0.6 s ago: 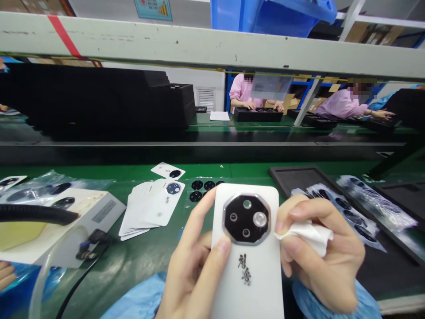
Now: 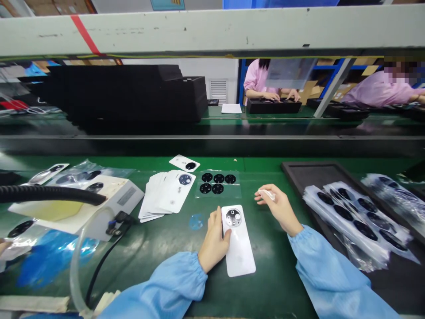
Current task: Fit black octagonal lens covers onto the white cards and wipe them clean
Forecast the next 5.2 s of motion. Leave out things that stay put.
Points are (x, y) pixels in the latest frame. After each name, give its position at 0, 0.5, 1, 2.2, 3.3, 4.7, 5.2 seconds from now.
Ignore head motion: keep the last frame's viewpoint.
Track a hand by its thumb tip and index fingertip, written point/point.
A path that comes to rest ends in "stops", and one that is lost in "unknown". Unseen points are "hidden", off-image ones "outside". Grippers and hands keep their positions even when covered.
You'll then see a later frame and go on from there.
white wiping cloth: (268, 194) (238, 189) hidden hidden hidden hidden (244, 217)
black octagonal lens cover: (217, 189) (217, 189) (220, 187) (232, 214) (233, 213) (233, 211) (232, 210)
left hand: (228, 228)/(224, 205) (219, 187)/(215, 183) (222, 187)/(218, 181) (231, 228)/(235, 206) (230, 226)/(237, 206) (230, 225)/(236, 202) (229, 224)/(234, 200)
right hand: (261, 191)/(259, 191) (230, 191)/(231, 183) (242, 235)/(236, 206) (240, 242)/(239, 210) (239, 241)/(238, 210) (239, 240)/(239, 209) (239, 238)/(237, 212)

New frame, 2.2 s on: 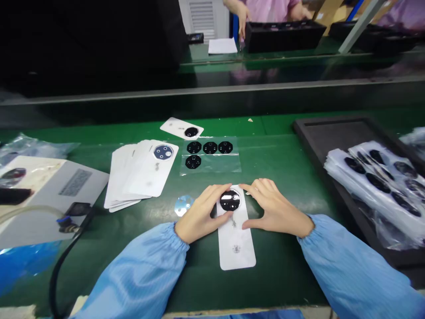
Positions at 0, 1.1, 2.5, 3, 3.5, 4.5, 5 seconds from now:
left hand: (230, 211)/(234, 186) (228, 210)/(237, 186) (228, 208)/(235, 181) (227, 207)/(232, 177) (227, 206)/(226, 171) (225, 206)/(228, 174) (227, 209)/(227, 174)
right hand: (242, 227)/(239, 188) (241, 227)/(239, 188) (241, 226)/(239, 187) (241, 223)/(237, 190) (242, 221)/(235, 198) (242, 221)/(234, 198) (240, 224)/(239, 186)

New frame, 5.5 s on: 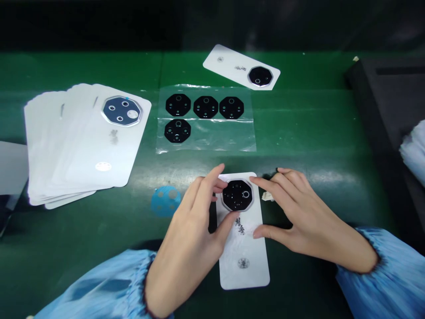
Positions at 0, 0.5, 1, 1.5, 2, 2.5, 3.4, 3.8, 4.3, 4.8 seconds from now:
white card with octagonal camera frame: (242, 230) (242, 230) (242, 230) (242, 230) (242, 230) (242, 230) (242, 230) (242, 230) (237, 233) (227, 237)
white wiping cloth: (268, 196) (267, 196) (267, 196) (267, 196) (266, 197) (266, 197) (271, 197) (258, 208) (288, 218) (283, 226)
black octagonal lens cover: (237, 195) (238, 195) (240, 194) (240, 194) (240, 194) (241, 194) (238, 195) (238, 194) (232, 203) (231, 206)
left hand: (230, 209)/(225, 166) (233, 210)/(232, 177) (234, 209)/(243, 184) (231, 210)/(237, 181) (236, 206)/(239, 182) (236, 208)/(243, 182) (238, 219)/(239, 176) (238, 219)/(236, 175) (232, 217)/(222, 169) (216, 217)/(218, 179)
right hand: (252, 236)/(251, 181) (252, 235)/(250, 178) (253, 236)/(250, 178) (253, 236)/(251, 177) (252, 236)/(250, 176) (252, 235)/(250, 176) (254, 229)/(238, 196) (247, 229)/(225, 201) (254, 216)/(256, 202) (250, 227)/(256, 231)

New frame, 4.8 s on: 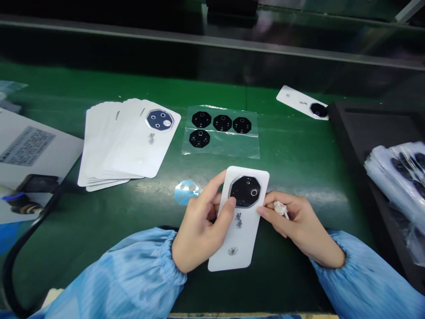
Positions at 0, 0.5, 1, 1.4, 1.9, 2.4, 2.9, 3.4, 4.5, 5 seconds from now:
white card with octagonal camera frame: (238, 219) (249, 208) (279, 28) (400, 65) stops
white wiping cloth: (281, 209) (290, 201) (300, 187) (293, 188) (290, 190) (293, 189) (268, 194) hidden hidden hidden
black octagonal lens cover: (245, 191) (253, 179) hidden (423, 24) stops
white card with octagonal camera frame: (150, 140) (150, 140) (150, 140) (150, 140) (145, 139) (234, 212) (246, 224) stops
blue protective film: (159, 120) (159, 120) (159, 120) (159, 120) (154, 114) (233, 173) (246, 191) stops
left hand: (234, 198)/(237, 171) (248, 201)/(237, 171) (232, 67)/(224, 66) (184, 72)/(177, 69) (145, 119)/(137, 115) (228, 186)/(210, 146) (244, 179)/(245, 174) (248, 176)/(242, 173) stops
right hand: (257, 209)/(260, 216) (268, 199)/(270, 204) (286, 182)/(275, 177) (278, 185)/(269, 180) (277, 189)/(269, 185) (272, 194)/(271, 173) (253, 218)/(255, 182) (248, 213)/(253, 180) (247, 212)/(252, 181) (248, 210)/(251, 178)

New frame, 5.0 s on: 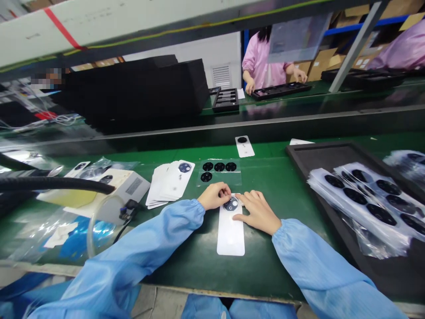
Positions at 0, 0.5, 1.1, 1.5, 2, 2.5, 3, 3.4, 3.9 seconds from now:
blue protective film: (231, 204) (231, 204) (231, 204) (231, 204) (231, 204) (231, 203) (233, 203) (211, 222) (196, 209)
left hand: (233, 197)/(231, 194) (234, 199)/(233, 194) (235, 196)/(231, 193) (237, 196)/(233, 193) (233, 195)/(232, 193) (233, 199)/(232, 194) (230, 205)/(231, 209) (204, 212)/(207, 213) (205, 209)/(204, 198)

